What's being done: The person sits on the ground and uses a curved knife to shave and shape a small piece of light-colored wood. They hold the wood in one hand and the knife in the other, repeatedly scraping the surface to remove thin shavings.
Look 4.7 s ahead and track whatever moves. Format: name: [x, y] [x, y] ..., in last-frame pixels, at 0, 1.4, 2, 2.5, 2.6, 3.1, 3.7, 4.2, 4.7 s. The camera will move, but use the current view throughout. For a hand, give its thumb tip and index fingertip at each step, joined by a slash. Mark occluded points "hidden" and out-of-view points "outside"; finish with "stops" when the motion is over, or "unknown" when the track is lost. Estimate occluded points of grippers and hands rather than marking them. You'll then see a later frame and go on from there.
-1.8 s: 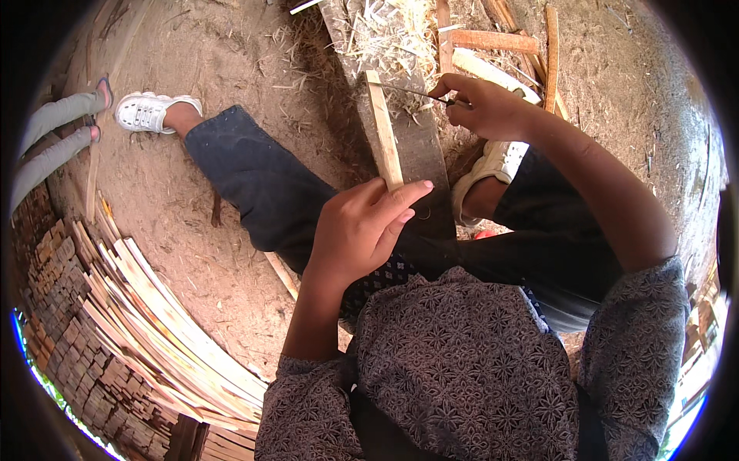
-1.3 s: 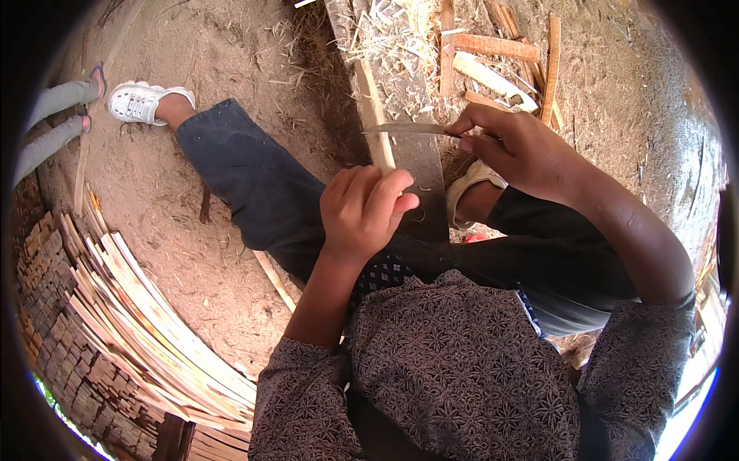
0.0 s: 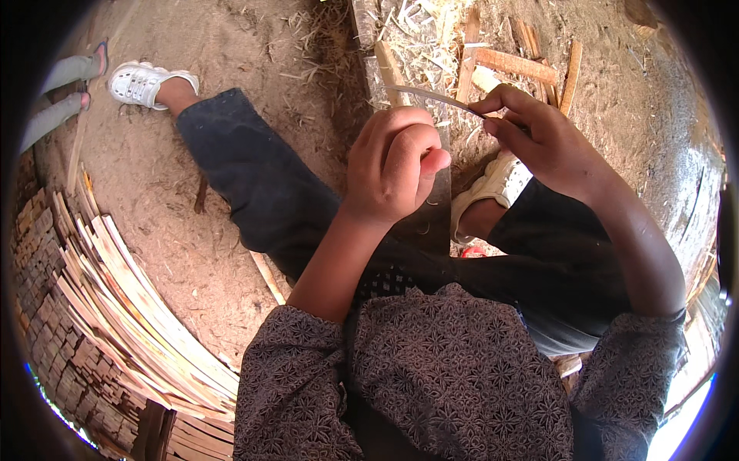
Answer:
curved knife: [448, 100] [419, 78] [462, 99] [407, 62] [410, 61] [398, 41] [400, 44] [434, 71] [446, 90]
small light-colored wood stick: [396, 92] [412, 92] [404, 88] [408, 92] [405, 94] [409, 93] [406, 95] [400, 96] [392, 94]
left hand: [454, 149]/[432, 138] [468, 154]/[454, 150] [465, 150]/[448, 148] [462, 138]/[446, 137] [457, 138]/[437, 137] [465, 145]/[441, 143] [466, 146]/[441, 146] [462, 151]/[437, 148] [456, 146]/[431, 139]
right hand: [489, 126]/[480, 113] [448, 91]/[446, 82] [506, 132]/[488, 112] [435, 78]/[424, 64] [440, 80]/[432, 68] [425, 63]/[422, 55] [428, 63]/[423, 52] [460, 91]/[448, 75] [483, 114]/[473, 98]

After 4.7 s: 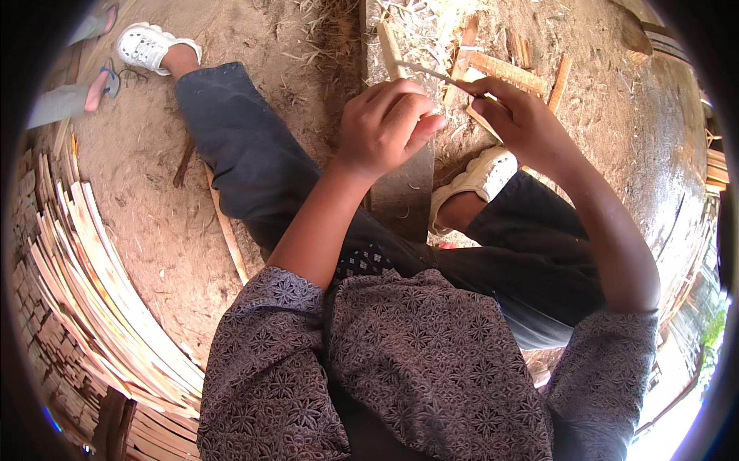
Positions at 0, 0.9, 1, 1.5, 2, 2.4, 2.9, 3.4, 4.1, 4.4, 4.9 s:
curved knife: [441, 76] [444, 71] [417, 53] [441, 74] [422, 49] [421, 48] [436, 70] [409, 36] [411, 38] [419, 52] [415, 53]
small light-colored wood stick: [395, 65] [408, 69] [409, 69] [406, 72] [403, 69] [407, 69] [402, 70] [404, 67] [407, 74] stops
left hand: [448, 116]/[424, 111] [467, 132]/[436, 124] [468, 132]/[438, 124] [453, 115]/[433, 112] [456, 120]/[425, 116] [462, 122]/[429, 116] [457, 120]/[429, 115] [455, 103]/[429, 101] [464, 132]/[435, 127] [461, 137]/[429, 129] [469, 137]/[429, 129]
right hand: [473, 100]/[465, 87] [468, 97]/[460, 87] [447, 77]/[442, 67] [460, 96]/[455, 83] [439, 67]/[433, 58] [445, 72]/[437, 61] [465, 89]/[456, 76] [427, 52]/[421, 41] [434, 60]/[430, 50] [438, 70]/[433, 60] [435, 75]/[429, 62]

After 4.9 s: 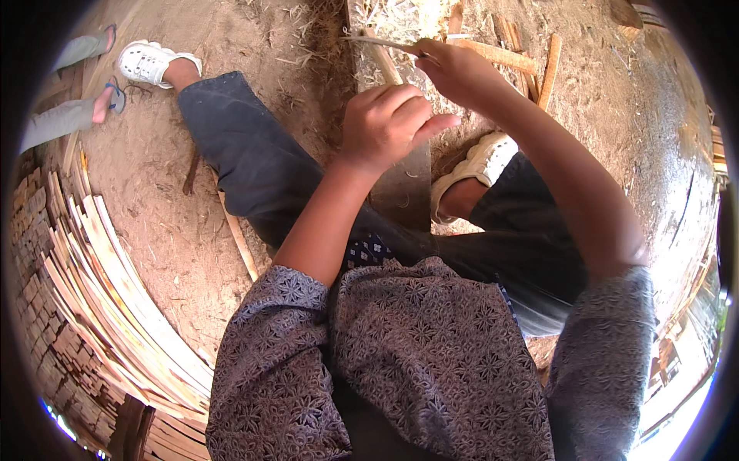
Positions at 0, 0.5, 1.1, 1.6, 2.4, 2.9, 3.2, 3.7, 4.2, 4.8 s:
curved knife: [397, 45] [440, 100] [404, 87] [401, 86] [386, 71] [367, 73] [375, 61] [395, 69] [420, 91] [404, 66]
small light-colored wood stick: [387, 67] [377, 69] [363, 66] [367, 63] [353, 59] [355, 57] [359, 57] [360, 55] [382, 71] [384, 71]
left hand: [454, 118]/[415, 115] [433, 111]/[399, 113] [400, 105]/[371, 111] [400, 86]/[375, 100] [339, 84]/[324, 75] [350, 94]/[335, 97] [360, 99]/[341, 101] [359, 95]/[341, 91] [406, 127]/[397, 121] [406, 121]/[391, 118]
right hand: [418, 64]/[413, 53] [474, 125]/[460, 108] [448, 115]/[437, 99] [433, 116]/[429, 102] [406, 105]/[401, 87] [408, 98]/[400, 83] [407, 96]/[396, 81] [433, 89]/[426, 79] [452, 118]/[447, 103] [432, 84]/[428, 79]

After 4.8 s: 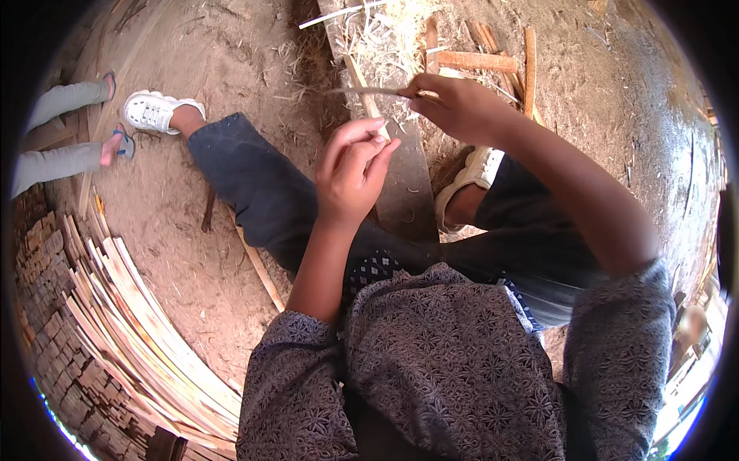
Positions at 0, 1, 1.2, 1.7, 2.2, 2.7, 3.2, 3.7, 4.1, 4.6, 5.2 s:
curved knife: [387, 91] [402, 99] [368, 62] [396, 101] [393, 111] [378, 74] [384, 101] [401, 114] [372, 79] [394, 95] [368, 73]
small light-colored wood stick: [367, 100] [369, 107] [380, 101] [358, 97] [354, 95] [359, 94] [353, 91] [357, 96] [366, 93] [356, 94] [358, 85]
left hand: [396, 142]/[380, 142] [403, 145]/[403, 138] [409, 141]/[410, 135] [383, 132]/[383, 128] [382, 131]/[383, 133] [393, 128]/[391, 132] [379, 123]/[379, 127] [386, 126]/[383, 129] [400, 127]/[398, 129] [387, 121]/[383, 124] [382, 105]/[378, 107]
right hand: [414, 104]/[411, 99] [426, 112]/[424, 104] [386, 77]/[387, 68] [428, 117]/[423, 108] [426, 131]/[419, 117] [404, 92]/[403, 83] [413, 120]/[411, 108] [430, 131]/[425, 120] [384, 96]/[382, 86] [417, 108]/[416, 98] [391, 88]/[390, 80]

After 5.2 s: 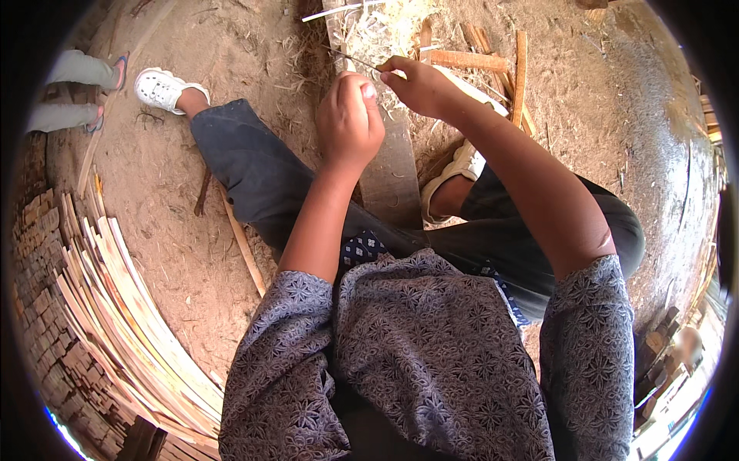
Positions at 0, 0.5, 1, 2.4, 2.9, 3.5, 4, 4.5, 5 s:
curved knife: [363, 62] [370, 49] [361, 77] [332, 71] [336, 77] [364, 68] [364, 57] [378, 76] [389, 92]
small light-colored wood stick: [350, 67] [362, 62] [320, 61] [324, 62] [328, 64] [336, 66] [346, 62] [353, 77] [368, 101]
left hand: [370, 85]/[367, 87] [389, 89]/[387, 91] [297, 70]/[314, 84] [302, 73]/[316, 99] [316, 75]/[327, 95] [356, 84]/[349, 104] [361, 73]/[359, 82] [358, 85]/[352, 98] [404, 127]/[384, 137]
right hand: [382, 76]/[383, 70] [380, 63]/[383, 60] [392, 97]/[386, 87] [360, 92]/[357, 82] [363, 91]/[360, 83] [388, 85]/[388, 77] [381, 77]/[383, 68] [396, 94]/[396, 86] [413, 112]/[408, 101]

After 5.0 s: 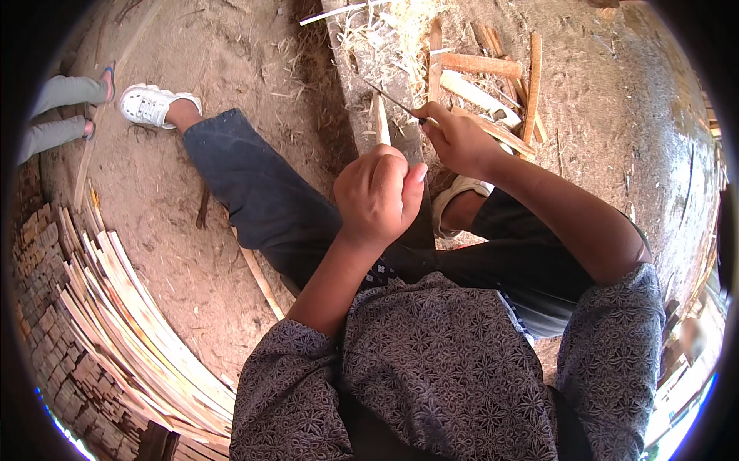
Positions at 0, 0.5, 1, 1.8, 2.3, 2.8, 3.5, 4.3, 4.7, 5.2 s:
curved knife: [398, 104] [373, 109] [353, 87] [341, 92] [389, 90] [383, 120] [370, 92] [350, 107] [344, 109] [354, 102]
small light-colored wood stick: [382, 129] [368, 116] [355, 96] [337, 91] [341, 93] [362, 120] [352, 114] [316, 102] [319, 103] [330, 100]
left hand: [423, 161]/[401, 171] [398, 134]/[380, 149] [351, 101]/[347, 121] [308, 77]/[318, 105] [321, 88]/[319, 120] [394, 141]/[370, 166] [368, 125]/[354, 158] [222, 135]/[273, 126] [262, 137]/[294, 124] [300, 113]/[318, 105]
right hand: [425, 128]/[419, 113] [416, 138]/[404, 116] [387, 119]/[382, 99] [381, 127]/[360, 94] [408, 112]/[401, 96] [412, 152]/[412, 137] [388, 112]/[396, 100] [378, 126]/[381, 114] [376, 145]/[370, 124] [383, 138]/[381, 118]

